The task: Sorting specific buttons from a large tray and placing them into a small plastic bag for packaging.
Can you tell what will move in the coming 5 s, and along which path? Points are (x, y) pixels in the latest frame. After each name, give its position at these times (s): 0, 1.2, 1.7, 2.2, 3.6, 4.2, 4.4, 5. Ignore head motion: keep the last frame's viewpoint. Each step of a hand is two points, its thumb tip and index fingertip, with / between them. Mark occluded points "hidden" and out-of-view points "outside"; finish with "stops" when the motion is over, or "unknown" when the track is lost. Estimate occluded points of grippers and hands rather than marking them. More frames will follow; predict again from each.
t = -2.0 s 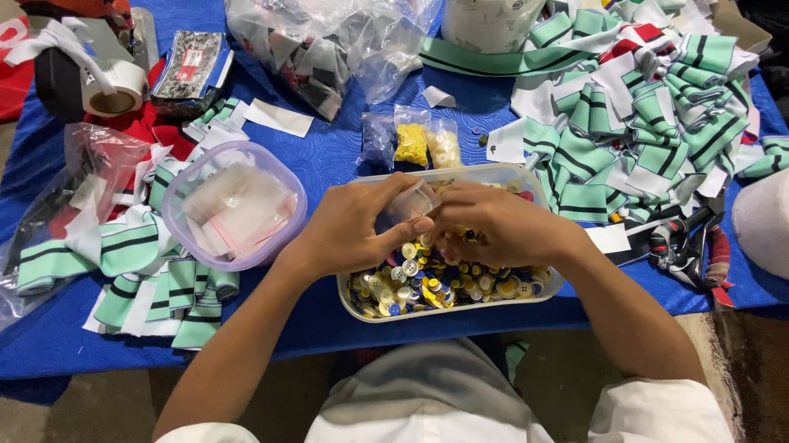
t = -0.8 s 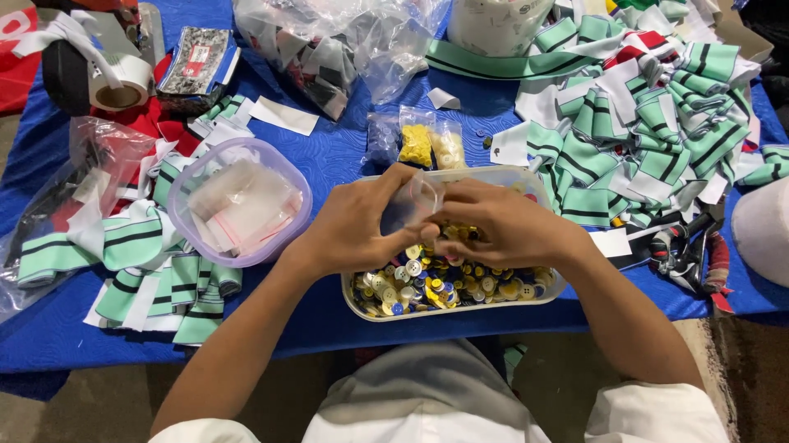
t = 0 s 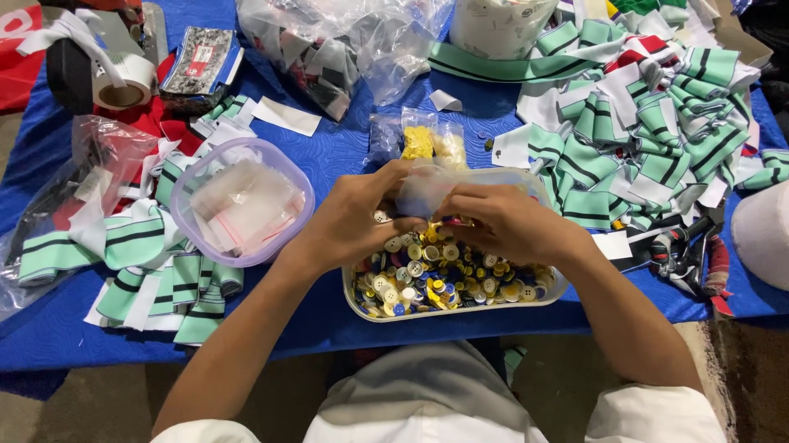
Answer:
small clear zip bag: (422, 192) (426, 199) (424, 192) (404, 195) (415, 205) stops
left hand: (424, 223)/(431, 171) (427, 221)/(435, 196) (426, 229)/(428, 197) (424, 214)/(431, 180) (434, 227)/(430, 194) stops
right hand: (446, 231)/(437, 223) (456, 218)/(443, 211) (464, 201)/(447, 196) (463, 198)/(445, 193) (445, 248)/(434, 229) (453, 223)/(431, 215) (456, 215)/(435, 208) (463, 195)/(439, 194)

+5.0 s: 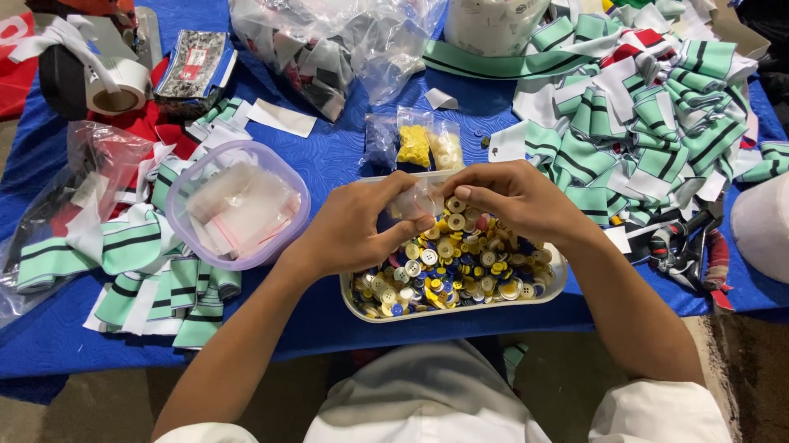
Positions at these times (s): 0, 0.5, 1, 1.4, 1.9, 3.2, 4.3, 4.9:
left hand: (430, 223)/(426, 194) (431, 222)/(424, 194) (430, 221)/(425, 194) (432, 222)/(425, 194) (431, 224)/(425, 196) (433, 232)/(429, 198) (417, 226)/(423, 172) (421, 221)/(427, 176)
right hand: (460, 194)/(435, 193) (454, 229)/(440, 226) (441, 250)/(428, 242) (442, 249)/(432, 241) (454, 234)/(443, 232) (458, 215)/(445, 215) (442, 275)/(428, 244) (449, 221)/(429, 213)

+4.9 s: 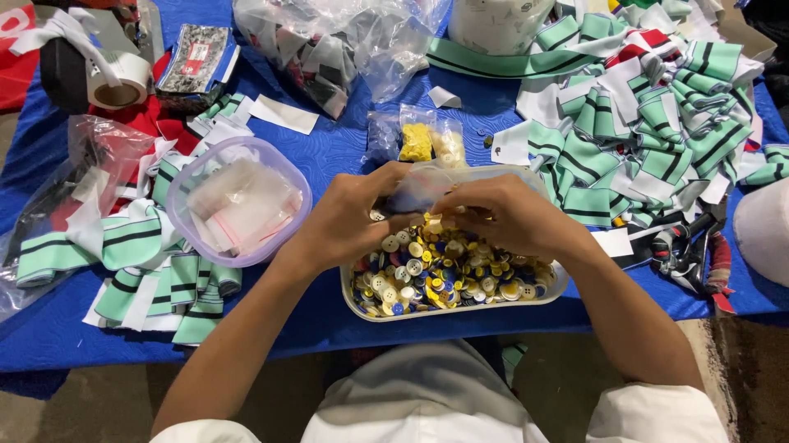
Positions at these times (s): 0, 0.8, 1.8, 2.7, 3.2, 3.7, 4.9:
small clear zip bag: (419, 188) (416, 186) (412, 202) (410, 203) (417, 192) (414, 202) (421, 207)
left hand: (423, 220)/(429, 175) (416, 212)/(418, 182) (435, 229)/(433, 189) (428, 218)/(427, 192) (425, 222)/(429, 160) (431, 230)/(434, 180) (432, 231)/(431, 200)
right hand: (451, 220)/(431, 212) (456, 213)/(433, 199) (452, 204)/(435, 199) (450, 218)/(439, 214) (447, 248)/(431, 237) (450, 221)/(435, 216) (461, 204)/(438, 192)

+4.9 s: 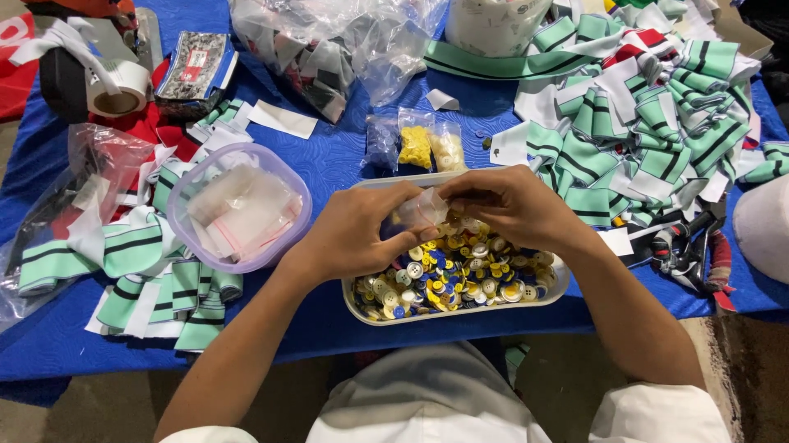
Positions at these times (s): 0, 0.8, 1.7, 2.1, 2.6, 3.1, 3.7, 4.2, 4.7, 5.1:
left hand: (432, 234)/(430, 203) (432, 239)/(430, 205) (436, 248)/(432, 209) (426, 234)/(425, 193) (426, 230)/(426, 190) (423, 225)/(426, 189) (414, 225)/(428, 169) (429, 236)/(428, 190) (431, 237)/(434, 198) (434, 246)/(436, 202)
right hand: (461, 206)/(437, 195) (460, 206)/(440, 196) (457, 209)/(443, 205) (469, 187)/(454, 180) (452, 227)/(444, 219) (451, 241)/(432, 230) (459, 223)/(440, 215) (453, 223)/(441, 229) (453, 205)/(438, 206) (453, 211)/(442, 207)

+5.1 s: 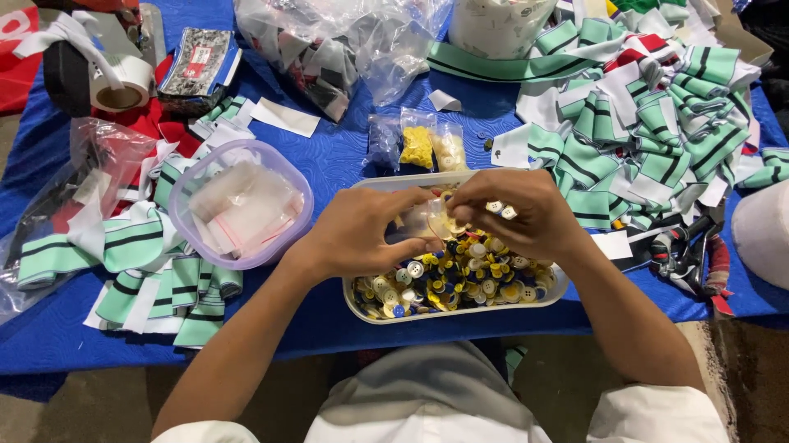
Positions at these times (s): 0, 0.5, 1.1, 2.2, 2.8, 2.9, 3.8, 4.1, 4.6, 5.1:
small clear zip bag: (418, 220) (418, 191) (423, 193) (409, 200) (413, 206) (413, 206) (420, 208) (414, 203) (424, 197) (413, 190)
left hand: (437, 244)/(439, 201) (421, 222)/(432, 164) (427, 222)/(435, 182) (435, 222)/(432, 174) (435, 231)/(433, 186) (435, 231)/(434, 185) (432, 225)/(435, 200) (425, 232)/(430, 185) (431, 226)/(433, 185) (425, 211)/(429, 176)
right hand: (456, 209)/(445, 205) (447, 229)/(433, 217) (452, 242)/(438, 233) (452, 254)/(435, 242) (454, 232)/(446, 230) (454, 228)/(447, 228) (465, 201)/(450, 193) (461, 208)/(446, 200) (448, 240)/(426, 215) (455, 248)/(432, 235)

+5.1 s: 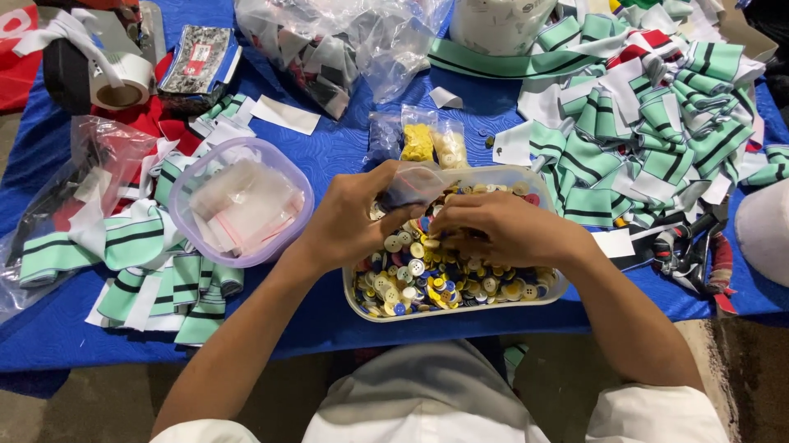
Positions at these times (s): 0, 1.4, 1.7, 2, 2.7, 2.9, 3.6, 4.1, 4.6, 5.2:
right hand: (455, 245)/(432, 232) (446, 246)/(433, 237) (458, 228)/(443, 224) (458, 218)/(446, 218) (431, 255)/(419, 252) (430, 252)/(416, 249) (442, 252)/(426, 250) (462, 247)/(450, 251) (460, 208)/(448, 208) (448, 201)/(438, 194)

